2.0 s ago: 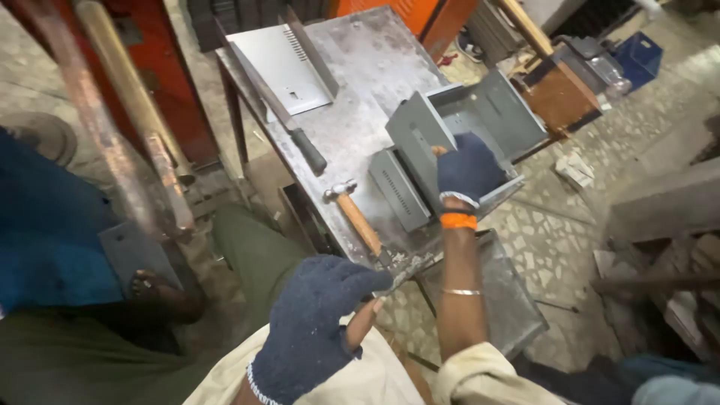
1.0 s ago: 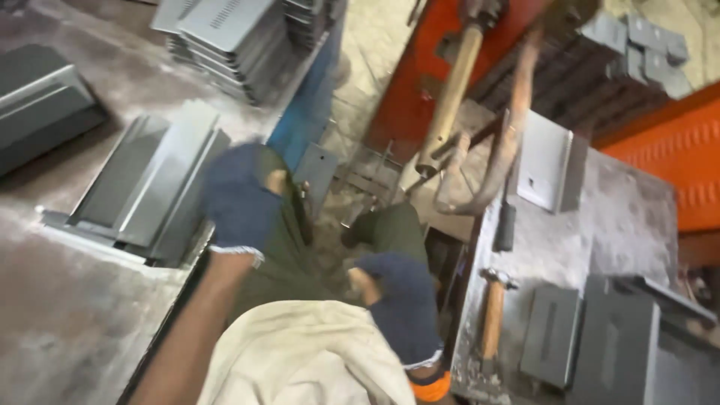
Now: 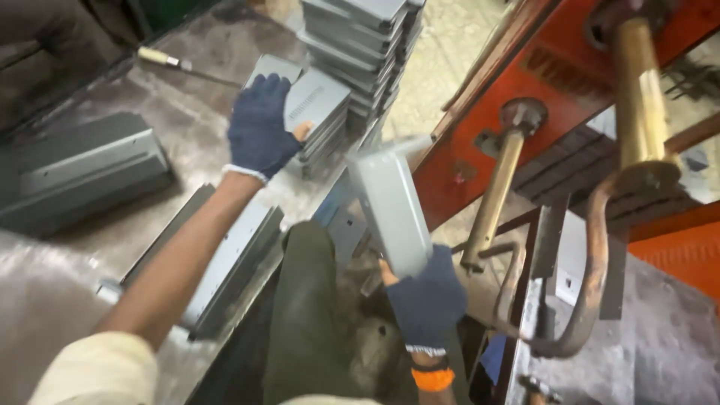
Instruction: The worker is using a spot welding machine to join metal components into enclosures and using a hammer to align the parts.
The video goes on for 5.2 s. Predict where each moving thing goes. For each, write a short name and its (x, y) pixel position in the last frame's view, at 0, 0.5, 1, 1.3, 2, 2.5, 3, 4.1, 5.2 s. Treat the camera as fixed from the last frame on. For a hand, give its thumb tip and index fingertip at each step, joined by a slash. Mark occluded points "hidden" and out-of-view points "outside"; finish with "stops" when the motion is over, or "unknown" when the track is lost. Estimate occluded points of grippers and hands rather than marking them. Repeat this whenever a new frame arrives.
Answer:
grey folded chassis with holes: (394, 214) (423, 223) (579, 183) outside (581, 357) (569, 359) (566, 343) (605, 311) (589, 337)
grey vented end panel: (312, 101) (300, 84) (174, 172) (299, 231) (402, 329) (443, 331) (458, 324) (500, 285) (500, 386)
left hand: (311, 127)/(283, 80) (278, 83)/(280, 74) (81, 204)/(181, 139) (288, 219)/(314, 210) (408, 307)/(434, 326) (439, 306)/(457, 321) (462, 310)/(473, 302) (512, 380)/(489, 261) (481, 316)/(492, 285)
right hand: (384, 263)/(429, 254) (403, 258)/(452, 254) (511, 302)/(563, 265) outside/(687, 393) outside/(563, 370) outside/(528, 384) (533, 401)/(527, 374) (573, 350)/(561, 328) (604, 402)/(584, 366)

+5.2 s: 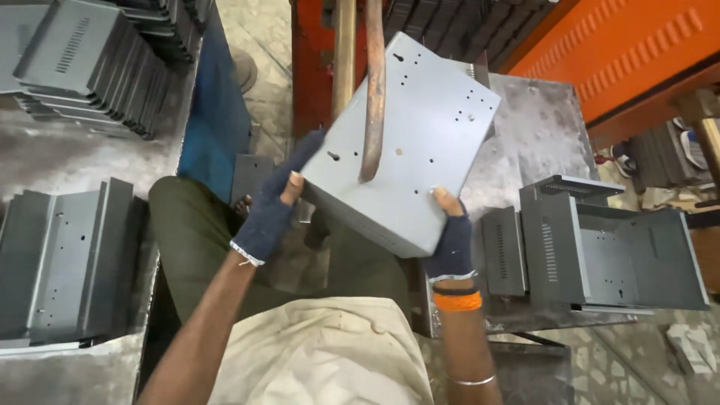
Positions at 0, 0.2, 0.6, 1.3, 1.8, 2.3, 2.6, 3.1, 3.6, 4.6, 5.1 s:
grey folded chassis with holes: (403, 144) (406, 132) (411, 130) (416, 122) (415, 105) (399, 95) (371, 99) (337, 90) (395, 130) (427, 155) (424, 157)
grey vented end panel: (362, 225) (385, 221) (384, 217) (388, 213) (405, 199) (387, 192) (359, 196) (315, 189) (381, 214) (337, 182) (337, 185)
left hand: (302, 172)/(315, 141) (317, 171)/(336, 146) (317, 167)/(338, 146) (322, 165)/(341, 146) (370, 194)/(347, 143) (342, 184)/(302, 124) (313, 187)/(296, 134) (266, 175)/(250, 134) (348, 193)/(302, 147) (347, 199)/(338, 137) (347, 203)/(334, 140)
right hand: (440, 193)/(428, 175) (454, 177)/(437, 167) (455, 184)/(445, 174) (457, 181)/(447, 171) (468, 147)/(447, 136) (451, 142)/(434, 134) (423, 146)/(410, 129) (386, 149)/(377, 134) (440, 177)/(412, 162) (386, 134)/(403, 157) (385, 138)/(400, 159)

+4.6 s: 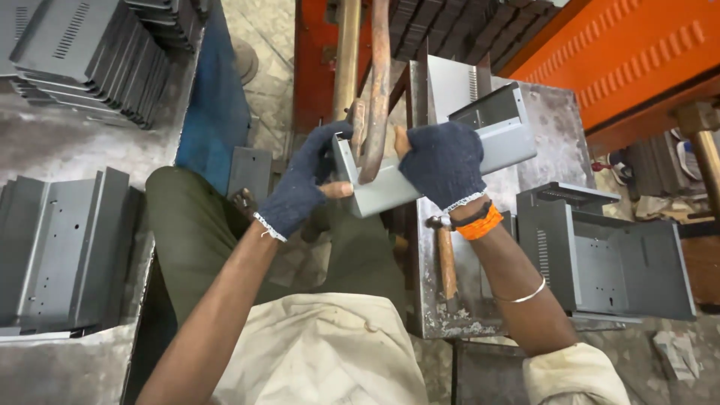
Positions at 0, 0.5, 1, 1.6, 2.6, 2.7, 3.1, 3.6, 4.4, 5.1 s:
grey folded chassis with holes: (436, 152) (432, 153) (431, 153) (434, 136) (334, 230) (306, 188) (285, 110) (282, 111) (293, 111) (300, 111)
grey vented end panel: (344, 177) (344, 179) (343, 179) (342, 164) (405, 251) (398, 236) (378, 179) (381, 180) (385, 179) (388, 177)
left hand: (354, 194)/(347, 130) (355, 197)/(343, 133) (351, 199)/(340, 140) (360, 174)/(338, 125) (316, 185)/(292, 216) (350, 165)/(316, 185) (344, 115)/(314, 120) (343, 107)/(315, 119) (351, 106)/(321, 116) (348, 111)/(325, 118)
right hand: (396, 129)/(411, 153) (394, 134)/(408, 155) (404, 151)/(402, 152) (404, 132)/(403, 130) (448, 202)/(439, 193) (448, 198)/(447, 175) (370, 192)/(386, 130) (368, 188)/(388, 140) (384, 170)/(390, 139) (402, 158)/(395, 137)

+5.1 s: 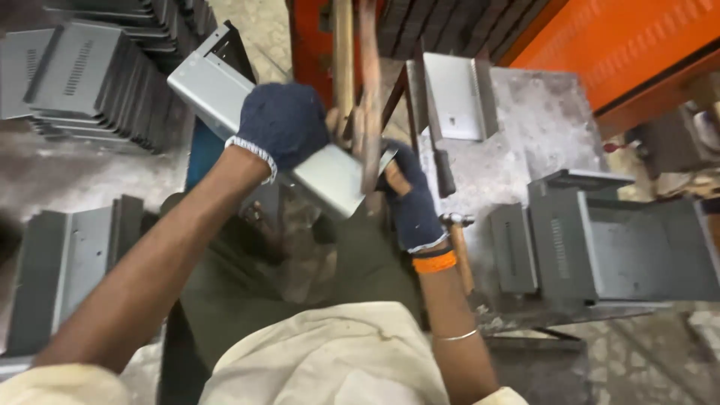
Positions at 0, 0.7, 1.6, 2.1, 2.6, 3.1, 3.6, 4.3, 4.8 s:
grey folded chassis with holes: (279, 129) (294, 235) (320, 231) (487, 327) (672, 218) (648, 219) stops
grey vented end panel: (374, 182) (380, 215) (400, 214) (580, 364) (666, 145) (657, 146) stops
wooden-handled ball-peen hammer: (460, 252) (449, 264) (454, 253) (449, 241) stops
grey folded chassis with holes: (76, 270) (76, 270) (76, 270) (76, 270) (76, 270) (76, 270) (40, 305) (105, 144) (175, 130)
grey vented end panel: (76, 70) (76, 70) (76, 70) (76, 70) (76, 70) (76, 70) (76, 70) (76, 70) (37, 92)
left hand: (333, 122)/(312, 132) (314, 190)/(298, 219) (338, 190)/(320, 214) (506, 324)/(482, 331) (512, 356)/(506, 339) (141, 252)/(134, 250) (80, 300)/(71, 294) outside (108, 119)/(90, 117)
right hand: (390, 162)/(382, 142) (444, 248)/(440, 249) (448, 244)/(453, 230) (575, 258)/(538, 285) outside (444, 220)/(445, 224) (139, 335)/(165, 315) (155, 190)/(194, 156) (200, 168)/(246, 144)

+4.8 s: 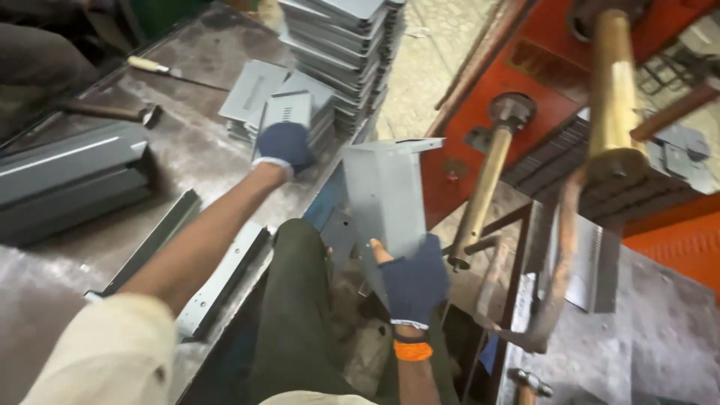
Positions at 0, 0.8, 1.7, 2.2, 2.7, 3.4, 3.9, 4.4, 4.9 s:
grey folded chassis with holes: (388, 214) outside (572, 315) (586, 320) (586, 324) (603, 306) (595, 305) (601, 308) (602, 306)
grey vented end panel: (286, 118) (277, 201) (390, 252) (459, 299) (466, 293) (500, 284) (495, 282) (497, 286) (491, 290)
left hand: (311, 155)/(300, 146) (305, 201)/(334, 206) (387, 271)/(410, 278) (443, 286)/(452, 310) (454, 278)/(472, 287) (508, 360)/(469, 263) (492, 361)/(477, 262) (501, 374)/(476, 260) (488, 347)/(473, 267)
right hand: (373, 243)/(420, 243) outside (590, 357)/(563, 320) (554, 357)/(544, 339) (560, 358)/(550, 340) (577, 333)/(566, 314) (573, 345)/(558, 322) (571, 349)/(558, 327) (568, 356)/(565, 332)

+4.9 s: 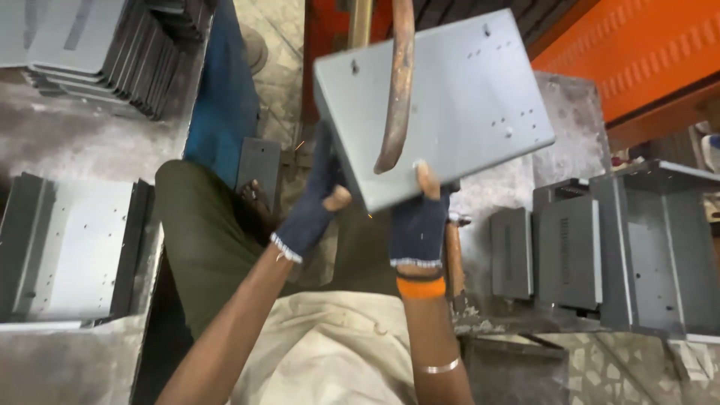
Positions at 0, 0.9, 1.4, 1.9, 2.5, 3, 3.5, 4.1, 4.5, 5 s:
grey folded chassis with holes: (431, 109) (422, 120) (422, 120) (428, 122) (434, 101) (429, 100) (412, 96) (363, 80) (375, 78) (394, 161)
grey vented end panel: (338, 141) (393, 216) (389, 213) (393, 220) (411, 200) (417, 201) (389, 201) (339, 188) (340, 181) (336, 201)
left hand: (349, 195)/(325, 127) (330, 166)/(349, 150) (329, 170)/(342, 150) (328, 170)/(341, 155) (374, 192)/(348, 129) (372, 197)/(361, 143) (343, 189)/(325, 133) (293, 177)/(275, 130) (291, 161)/(264, 101) (349, 213)/(332, 175)
right hand: (425, 173)/(425, 153) (467, 170)/(449, 163) (465, 171)/(450, 166) (467, 179)/(455, 167) (484, 145)/(470, 145) (480, 139)/(468, 137) (460, 139)/(441, 132) (410, 132)/(396, 121) (424, 142)/(409, 122) (404, 193)/(394, 183)

